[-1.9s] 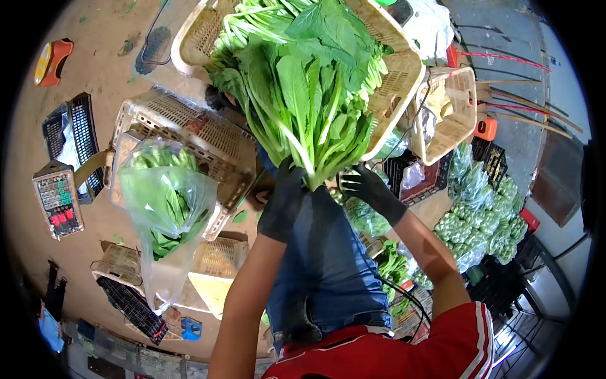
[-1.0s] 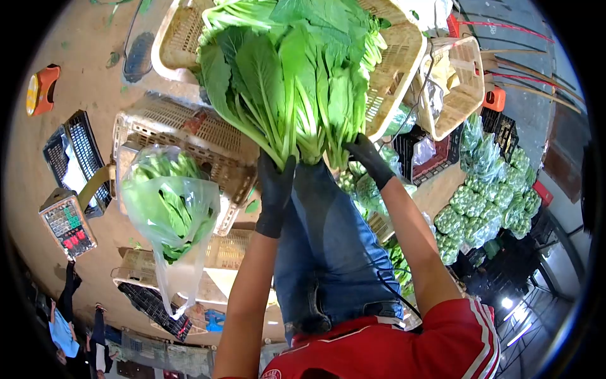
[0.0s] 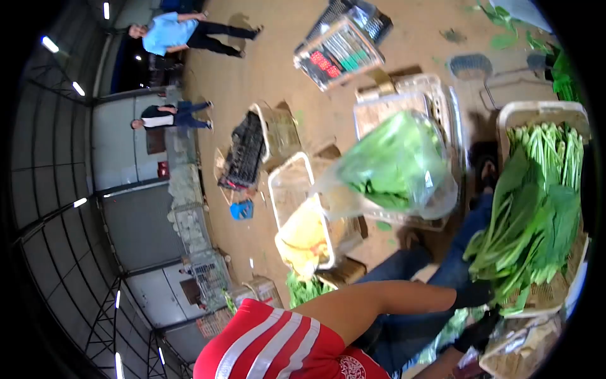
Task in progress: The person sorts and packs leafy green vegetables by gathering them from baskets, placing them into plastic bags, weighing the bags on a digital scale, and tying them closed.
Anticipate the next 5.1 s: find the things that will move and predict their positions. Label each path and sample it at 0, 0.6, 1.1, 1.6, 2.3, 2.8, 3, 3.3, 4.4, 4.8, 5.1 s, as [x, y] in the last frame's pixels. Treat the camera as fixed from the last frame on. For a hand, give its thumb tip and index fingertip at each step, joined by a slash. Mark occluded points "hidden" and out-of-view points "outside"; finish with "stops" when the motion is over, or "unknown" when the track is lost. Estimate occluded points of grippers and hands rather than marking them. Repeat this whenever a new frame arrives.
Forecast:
large bunch of leafy greens: [511, 232] [527, 230] [508, 232] [513, 232] [503, 293] [298, 207] [305, 240] [362, 168] [372, 165] [376, 163] [369, 156]
clear plastic bag of greens: [393, 166] [393, 166] [393, 166] [393, 166] [393, 166] [393, 166] [393, 166] [393, 166] [418, 125] [406, 130] [407, 135]
left hand: [497, 296]/[492, 295] [503, 285]/[507, 271] [481, 231]/[482, 226] [490, 242]/[494, 231] [456, 351]/[475, 297] [332, 287]/[338, 270] [370, 272]/[369, 259] [405, 166]/[401, 163] [395, 169]/[403, 160] [399, 172]/[410, 165] [388, 196]/[386, 178]

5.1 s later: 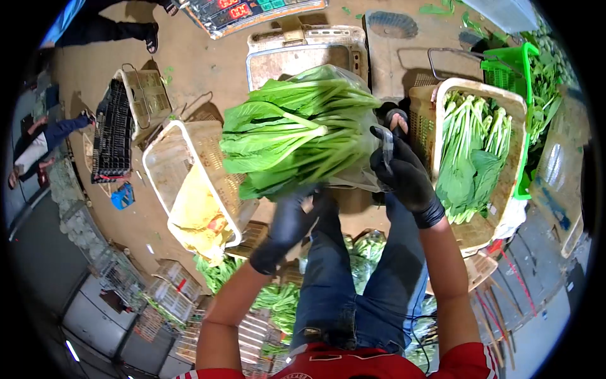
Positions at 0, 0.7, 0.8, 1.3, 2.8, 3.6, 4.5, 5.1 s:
large bunch of leafy greens: [295, 135] [303, 151] [304, 151] [269, 148] [281, 188] [269, 179] [265, 181] [240, 198]
clear plastic bag of greens: [346, 104] [339, 100] [343, 104] [313, 118] [295, 152] [292, 156] [294, 173] [265, 188]
left hand: [330, 189]/[323, 164] [336, 127]/[346, 99] [333, 123]/[343, 99] [325, 128]/[320, 119] [299, 179]/[302, 163] [266, 210]/[277, 197] [267, 206]/[255, 193] [240, 191]/[241, 179]
right hand: [389, 165]/[374, 133] [390, 155]/[378, 120] [392, 158]/[381, 122] [318, 229]/[305, 159] [329, 251]/[326, 202] [272, 236]/[246, 182] [247, 172]/[244, 148] [220, 208]/[209, 203]

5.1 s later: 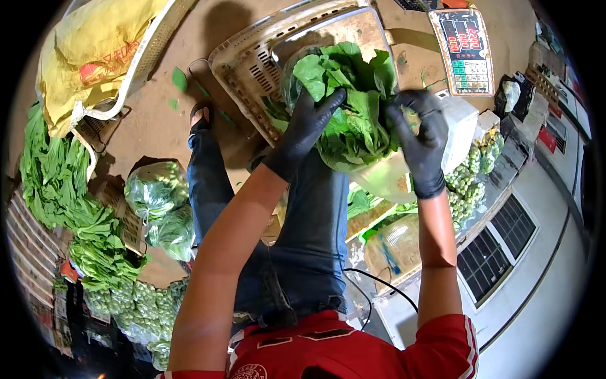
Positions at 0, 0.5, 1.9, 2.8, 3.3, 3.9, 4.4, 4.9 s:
large bunch of leafy greens: [350, 106] [351, 98] [336, 127] [363, 141] [382, 154] [368, 185] [358, 175] [362, 160]
clear plastic bag of greens: [341, 114] [337, 108] [324, 91] [343, 93] [373, 109] [349, 116] [356, 124] [341, 119]
left hand: [343, 95]/[338, 82] [368, 128]/[354, 93] [258, 117]/[269, 113] [309, 145]/[320, 134] [296, 122]/[293, 111] [266, 125]/[264, 118] [326, 134]/[317, 121] [327, 145]/[330, 124]
right hand: [387, 114]/[395, 101] [375, 110]/[376, 94] [349, 136]/[344, 112] [354, 185]/[356, 165] [377, 193]/[376, 175] [371, 182]/[367, 160] [359, 159]/[348, 140] [329, 126]/[319, 110]

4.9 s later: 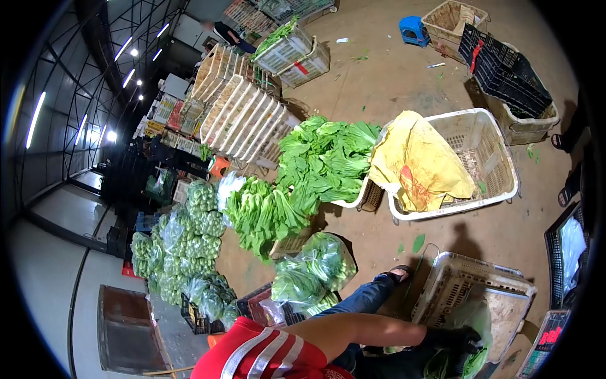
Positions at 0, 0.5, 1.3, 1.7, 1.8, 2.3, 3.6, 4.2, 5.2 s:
large bunch of leafy greens: [454, 362] [454, 358] [503, 351] [498, 353] [500, 349] [489, 342] hidden hidden hidden
clear plastic bag of greens: [469, 336] [468, 327] [490, 353] [490, 343] [490, 343] [487, 343] [474, 340] stops
left hand: [462, 334]/[469, 329] [467, 329]/[473, 327] [533, 310]/[528, 324] [522, 323]/[520, 327] [522, 326]/[521, 329] [510, 333]/[511, 330] outside outside outside
right hand: [463, 334]/[467, 325] [483, 295]/[494, 284] unknown

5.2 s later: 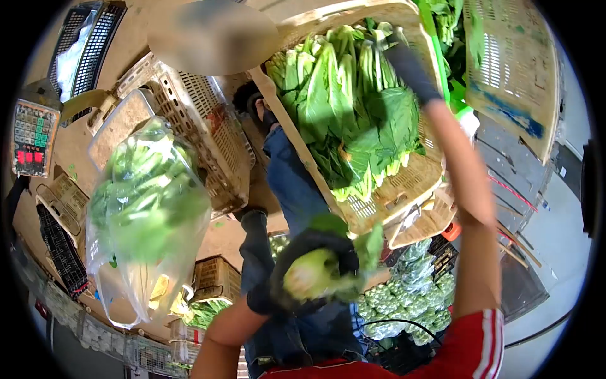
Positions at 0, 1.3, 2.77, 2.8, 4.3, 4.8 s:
clear plastic bag of greens: [147, 204] [147, 204] [119, 261] [119, 262] [118, 290] [108, 302]
small bunch of leafy greens: [327, 265] [148, 301] [121, 273] [121, 273] [121, 273] hidden
left hand: [323, 292]/[337, 252] [116, 307]/[112, 297] [123, 344]/[114, 335] [125, 348]/[115, 342] [153, 353]/[150, 350] [115, 338]/[102, 316]
right hand: [376, 44]/[393, 31] [146, 293]/[138, 276] [84, 224]/[58, 188] [85, 220]/[56, 188] [300, 349]/[342, 338] [133, 296]/[119, 288]

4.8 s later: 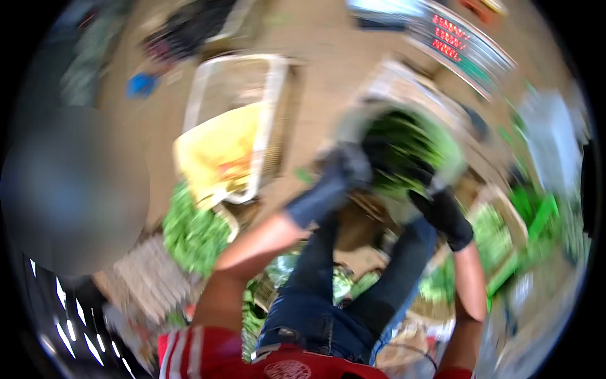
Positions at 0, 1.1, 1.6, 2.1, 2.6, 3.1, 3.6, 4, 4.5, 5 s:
clear plastic bag of greens: [398, 156] [394, 149] [407, 151] [414, 142] [397, 154] [423, 164] [419, 360] [364, 374] hidden hidden
left hand: [384, 175]/[394, 151] [388, 184]/[387, 173] [371, 94]/[377, 95] [392, 195]/[393, 185] [375, 164]/[372, 156] [407, 136]/[409, 143] [377, 312]/[392, 305] [372, 288]/[381, 283] [317, 224]/[320, 215] [262, 260]/[263, 255]
right hand: [418, 191]/[418, 174] [440, 186]/[438, 176] [396, 195]/[400, 196] [397, 197]/[406, 147] [418, 190]/[420, 184] [400, 226]/[406, 224] outside outside [370, 335]/[370, 333] [408, 310]/[408, 312]

